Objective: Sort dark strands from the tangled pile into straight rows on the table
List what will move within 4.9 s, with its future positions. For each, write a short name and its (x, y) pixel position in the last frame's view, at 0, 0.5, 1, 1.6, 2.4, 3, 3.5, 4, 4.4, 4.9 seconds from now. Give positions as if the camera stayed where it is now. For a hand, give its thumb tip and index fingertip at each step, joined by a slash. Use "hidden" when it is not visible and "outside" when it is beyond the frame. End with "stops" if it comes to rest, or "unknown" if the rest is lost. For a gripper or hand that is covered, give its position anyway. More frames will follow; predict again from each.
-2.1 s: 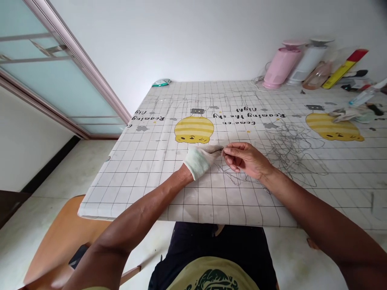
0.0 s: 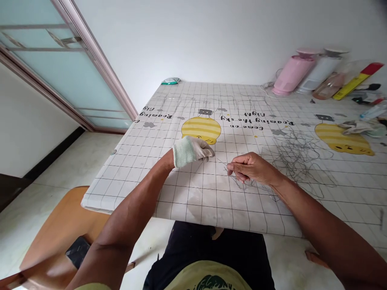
thin dark wire strand: (221, 163) (220, 153) (223, 150) (236, 140) (225, 119) (219, 109) hidden hidden hidden hidden
thin dark wire strand: hidden hidden hidden hidden hidden hidden hidden (235, 172) (245, 165) (236, 157)
right hand: (228, 168)/(230, 176) (228, 160)/(229, 166) (234, 156)/(239, 164) (247, 140)/(251, 151) unknown

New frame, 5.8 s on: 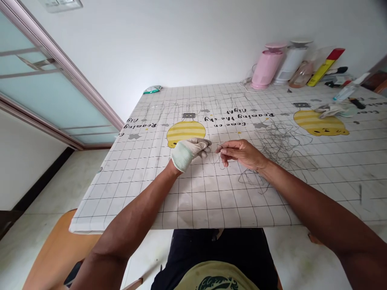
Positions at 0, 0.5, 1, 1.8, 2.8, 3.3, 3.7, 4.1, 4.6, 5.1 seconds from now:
thin dark wire strand: (216, 151) (228, 154) (209, 146) (217, 157) (215, 156) (215, 158) (213, 156) (212, 161) (222, 160) (226, 150)
left hand: (207, 143)/(210, 145) (195, 136)/(198, 137) (201, 137)/(204, 140) (204, 134)/(202, 145) (203, 139)/(197, 152) (206, 144)/(196, 154) (202, 138)/(193, 149) (203, 137)/(193, 149) (174, 121)/(189, 137) (201, 153)/(206, 153)
right hand: (222, 152)/(216, 153) (232, 150)/(228, 153) (218, 155)/(208, 154) (221, 146)/(217, 147) (226, 150)/(230, 164) (221, 162)/(221, 175) (222, 165)/(215, 161) (220, 170)/(210, 167) (226, 155)/(220, 156) (226, 128)/(226, 135)

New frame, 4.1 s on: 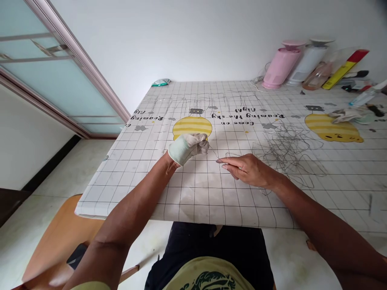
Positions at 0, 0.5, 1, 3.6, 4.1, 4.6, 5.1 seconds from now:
thin dark wire strand: (218, 158) (228, 158) (232, 148) hidden hidden hidden hidden
thin dark wire strand: hidden hidden hidden (231, 139) (224, 138) (218, 141) (215, 142)
left hand: (211, 132)/(199, 143) (183, 114)/(196, 132) (207, 149)/(211, 149) unknown
right hand: (225, 167)/(216, 163) (232, 153)/(226, 153) (234, 126)/(233, 133) (235, 141)/(234, 143) (230, 138)/(230, 139) (226, 140)/(226, 141) (225, 145)/(220, 147)

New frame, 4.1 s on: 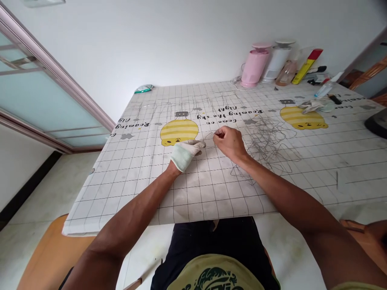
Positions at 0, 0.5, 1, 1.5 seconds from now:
thin dark wire strand: (209, 137) (203, 140) (200, 142) (203, 150)
left hand: (202, 141)/(204, 146) (194, 133)/(194, 140) (195, 136)/(190, 143) (202, 147)/(192, 154)
right hand: (215, 137)/(215, 138) (210, 139)/(210, 140) (210, 144)/(206, 146) unknown

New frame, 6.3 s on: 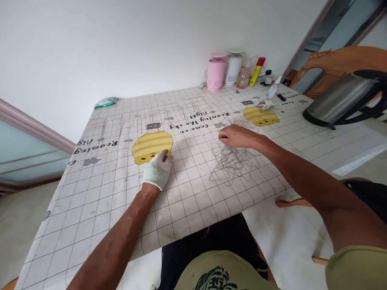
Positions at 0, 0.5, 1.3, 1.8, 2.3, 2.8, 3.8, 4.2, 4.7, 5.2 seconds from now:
thin dark wire strand: hidden (211, 143) (183, 151) (175, 154) (177, 154) (179, 156) (171, 168) stops
left hand: (170, 156)/(169, 151) (169, 157)/(169, 151) (178, 158)/(182, 156) (170, 151)/(175, 154) (175, 156)/(169, 142) (174, 159)/(181, 156) (164, 153)/(161, 164) (156, 151)/(153, 160) (163, 158)/(156, 165) (159, 153)/(156, 161)
right hand: (224, 140)/(224, 144) (213, 143)/(213, 146) (183, 150)/(187, 150) (183, 150)/(178, 153) (181, 148)/(179, 154) (181, 154)/(178, 158) (182, 165)/(175, 170) (177, 164)/(180, 174) (183, 175)/(180, 177) (177, 171)/(183, 177)

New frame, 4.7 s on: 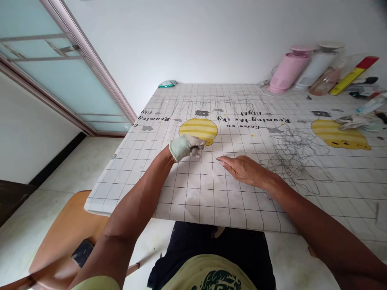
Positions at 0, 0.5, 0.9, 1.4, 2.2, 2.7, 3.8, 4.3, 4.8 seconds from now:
thin dark wire strand: (211, 153) (213, 152) (212, 151) (211, 149) (209, 154) (211, 154) (211, 153) (208, 151) (184, 153)
left hand: (208, 143)/(200, 147) (208, 137)/(202, 143) (212, 140)/(204, 145) (216, 142)/(208, 149) (205, 131)/(198, 140) (204, 133)/(195, 138) (207, 134)/(199, 143) (184, 114)/(185, 129) (190, 166)/(190, 170)
right hand: (223, 166)/(218, 167) (219, 160)/(221, 167) (218, 164)/(214, 156) (218, 162)/(210, 150) (218, 163)/(215, 166) (224, 159)/(218, 165) (219, 159)/(218, 165) (208, 156)/(215, 162) (177, 147)/(185, 153)

